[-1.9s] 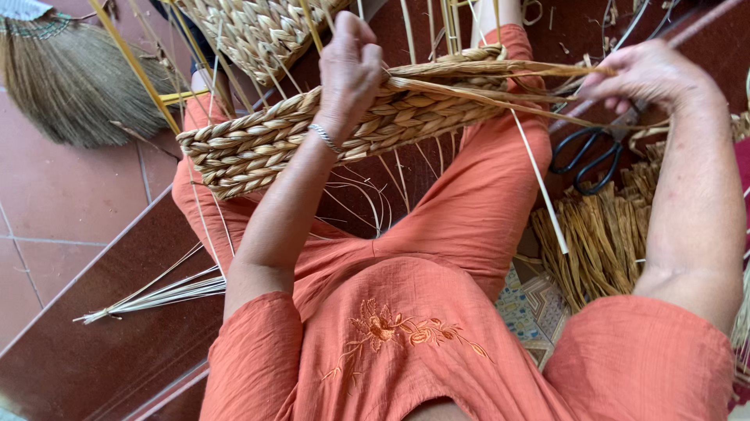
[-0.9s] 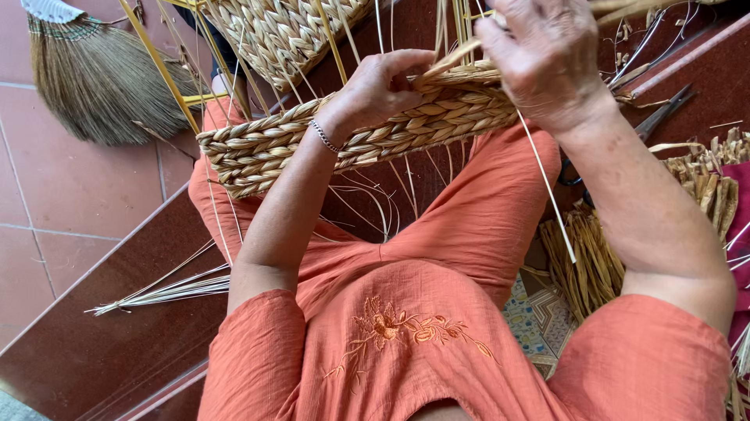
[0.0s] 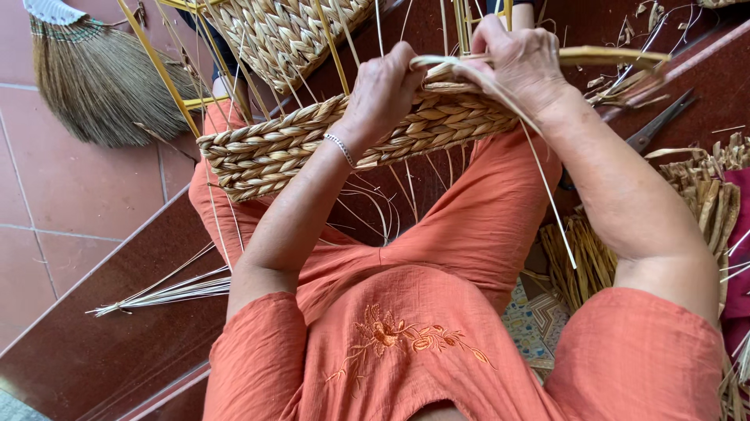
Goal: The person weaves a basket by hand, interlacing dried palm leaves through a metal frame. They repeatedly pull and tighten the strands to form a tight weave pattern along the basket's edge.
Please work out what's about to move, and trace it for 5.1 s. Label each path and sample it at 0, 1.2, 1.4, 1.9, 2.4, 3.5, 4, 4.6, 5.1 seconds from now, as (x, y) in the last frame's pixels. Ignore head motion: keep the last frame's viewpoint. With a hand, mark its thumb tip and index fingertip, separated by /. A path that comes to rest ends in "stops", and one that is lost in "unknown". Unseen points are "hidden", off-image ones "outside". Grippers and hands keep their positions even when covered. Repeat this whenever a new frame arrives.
left hand: (419, 65)/(407, 72) (442, 87)/(459, 55) (455, 98)/(439, 84) (443, 81)/(435, 73) (422, 40)/(417, 4) (460, 90)/(460, 78) (477, 95)/(456, 82) (458, 73)/(451, 71) (441, 46)/(441, 26)
right hand: (459, 70)/(482, 50) (500, 23)/(508, 33) (480, 23)/(498, 25) (464, 69)/(484, 55) (492, 87)/(506, 77) (519, 13)/(520, 25) (529, 19)/(538, 9) (475, 66)/(502, 56) (507, 69)/(517, 56)

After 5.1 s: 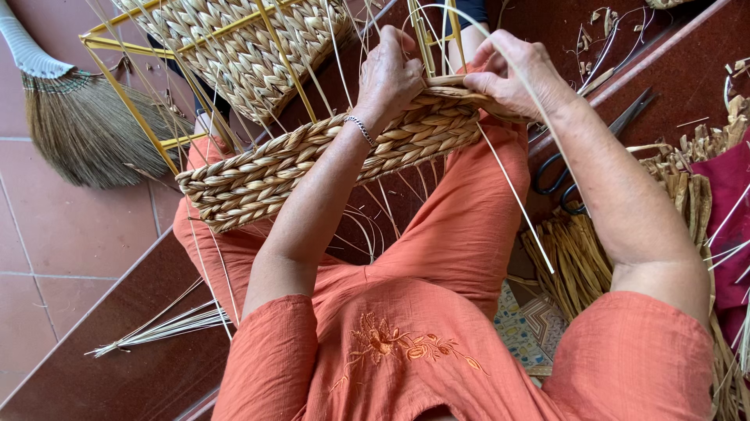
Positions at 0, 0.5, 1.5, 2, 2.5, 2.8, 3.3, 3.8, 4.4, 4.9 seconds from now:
long dried palm leaf strand: hidden hidden hidden hidden hidden hidden hidden (713, 187) (565, 71) (617, 125)
left hand: (406, 62)/(403, 43) (420, 65)/(403, 15) (448, 89)/(438, 85) (437, 84)/(431, 85) (417, 42)/(420, 32) (409, 41)/(416, 23) (432, 68)/(436, 70) (430, 74)/(431, 71) (433, 100)/(430, 99) (430, 60)/(422, 60)
right hand: (467, 77)/(476, 64) (466, 99)/(471, 88) (471, 36)/(476, 41) (450, 75)/(470, 63) (514, 81)/(524, 80) (596, 92)/(603, 91) (655, 199)/(664, 206) (664, 133)/(661, 129) (449, 80)/(459, 74) (454, 73)/(468, 58)

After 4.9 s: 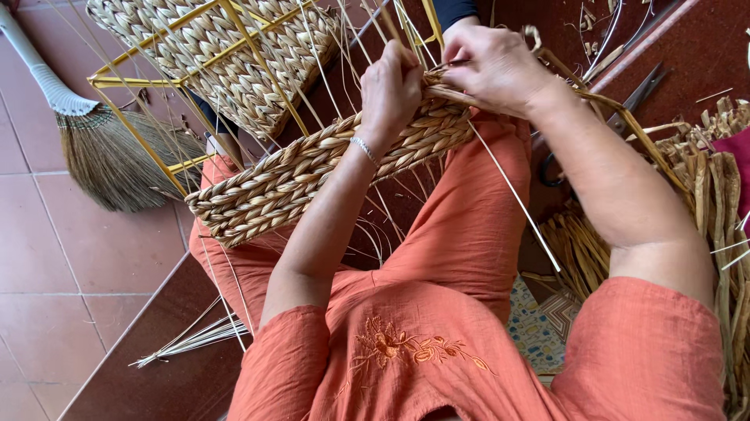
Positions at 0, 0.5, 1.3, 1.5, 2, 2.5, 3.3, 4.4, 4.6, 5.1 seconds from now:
long dried palm leaf strand: (621, 113) (625, 131) (607, 108) (607, 110) (601, 119) (617, 113) (620, 101) (602, 112) (607, 112) (641, 150)
left hand: (418, 61)/(410, 62) (433, 69)/(435, 60) (423, 51)/(418, 50) (435, 68)/(432, 70) (425, 78)/(429, 56) (326, 155)/(335, 149) (345, 151)/(350, 145) (428, 63)/(427, 72) (431, 70)/(430, 69) (429, 64)/(427, 61)
right hand: (442, 73)/(456, 56) (469, 106)/(473, 77) (447, 37)/(447, 29) (445, 51)/(445, 41) (467, 44)/(477, 33) (477, 21)/(474, 29) (488, 65)/(491, 53) (461, 41)/(465, 37) (467, 43)/(467, 41) (576, 92)/(572, 99)

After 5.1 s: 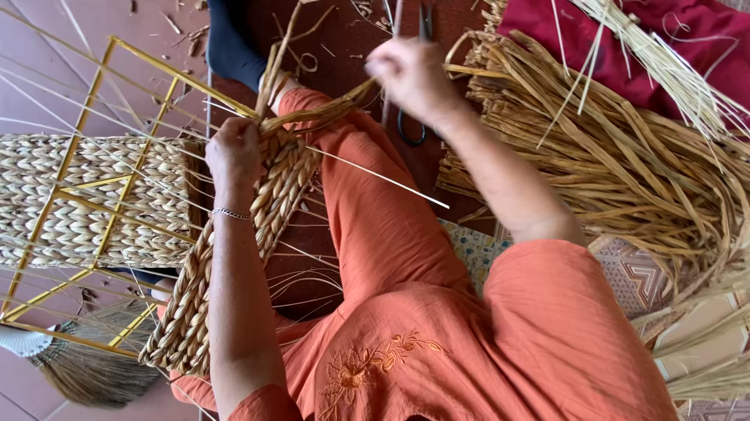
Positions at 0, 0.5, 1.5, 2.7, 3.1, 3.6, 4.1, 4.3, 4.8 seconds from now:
woven basket on yellow metal frame: (229, 246) (227, 239) (209, 245) (214, 238) (215, 244) (214, 244) (209, 247) (217, 241) (234, 229)
long dried palm leaf strand: (457, 70) (413, 63) (396, 58) stops
thin pale cane strip: hidden hidden hidden (482, 135) (512, 118) (506, 90) (500, 59) (497, 45) (459, 109)
left hand: (251, 123)/(251, 121) (256, 128)/(246, 114) (228, 100)/(233, 84) (286, 122)/(286, 115) (283, 127)/(286, 121) (278, 131)/(280, 125) (275, 133)/(278, 127) (300, 129)/(303, 122) (388, 183)/(391, 178)
right hand: (376, 62)/(379, 68) (545, 41)/(541, 41) (408, 169)/(406, 152) (481, 87)/(478, 84) (517, 120)/(512, 120) (556, 81)/(570, 35) (496, 29)/(498, 31) (454, 83)/(454, 88) (362, 244)/(341, 239)

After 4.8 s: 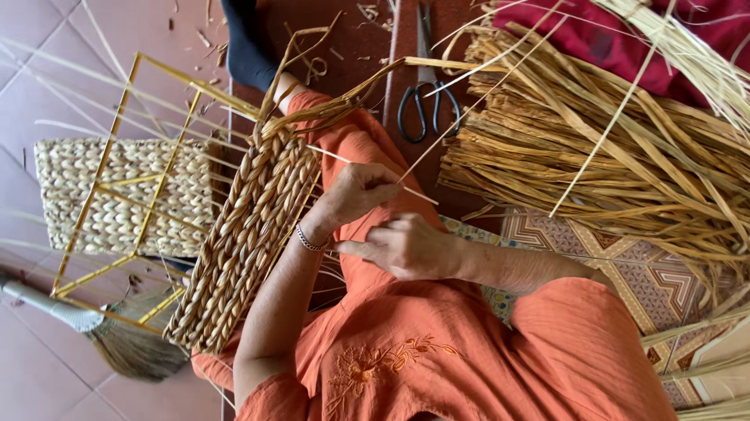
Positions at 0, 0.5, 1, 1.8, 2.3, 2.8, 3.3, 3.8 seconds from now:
long dried palm leaf strand: (407, 61) (407, 61) (425, 58) (384, 52) (336, 42) (338, 34) stops
thin pale cane strip: (469, 111) (419, 109) (440, 115) (448, 157) (358, 126) (310, 126) hidden hidden
left hand: (397, 188)/(400, 183) (371, 203)/(376, 204) (333, 117)/(325, 110) (294, 80)/(295, 79) (288, 78)/(283, 65) (297, 85)/(270, 91) (285, 108)/(283, 97) (252, 84)/(272, 90)
right hand: (371, 250)/(351, 245) (404, 141)/(397, 148) (437, 103)/(431, 94) (459, 163)/(448, 166) (350, 122)/(339, 114) (315, 118)/(306, 118) (313, 122)/(304, 124) (313, 111)/(338, 128)

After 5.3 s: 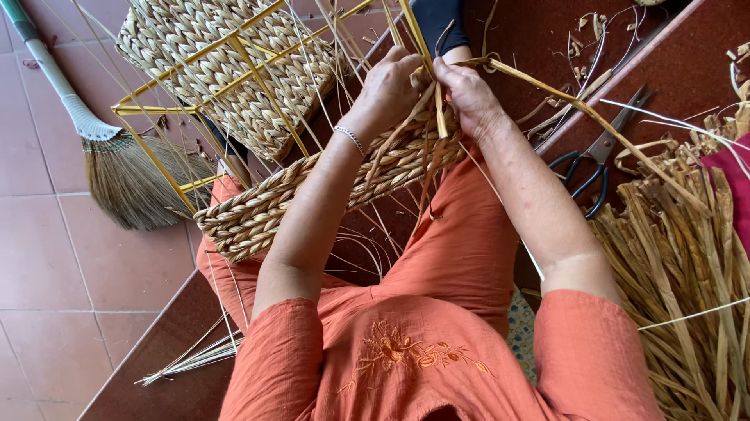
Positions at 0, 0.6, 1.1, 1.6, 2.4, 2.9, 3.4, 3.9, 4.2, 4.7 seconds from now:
woven basket on yellow metal frame: (328, 181) (326, 185) (334, 179) (328, 171) (320, 173) (319, 174) (321, 174) (324, 173) (320, 172) (315, 168)
long dried palm leaf strand: (574, 102) (562, 105) (536, 90) (366, 73) (227, 189) (232, 192) (241, 218) (241, 217) (238, 215) (255, 153)
left hand: (411, 86)/(420, 62) (428, 74)/(427, 65) (405, 88)/(387, 88) (367, 150)/(359, 159) (372, 115)/(376, 108) (408, 70)/(401, 65) (393, 97)/(330, 35) (369, 111)/(375, 112) (384, 131)/(374, 112) (336, 98)/(344, 86)
right hand: (437, 58)/(419, 71) (447, 91)/(437, 88) (444, 94)/(435, 87) (445, 92)/(440, 86) (418, 64)/(421, 69) (428, 72)/(421, 64) (411, 74)/(415, 80) (416, 60)/(422, 66) (416, 56)/(416, 37) (410, 96)/(391, 83)

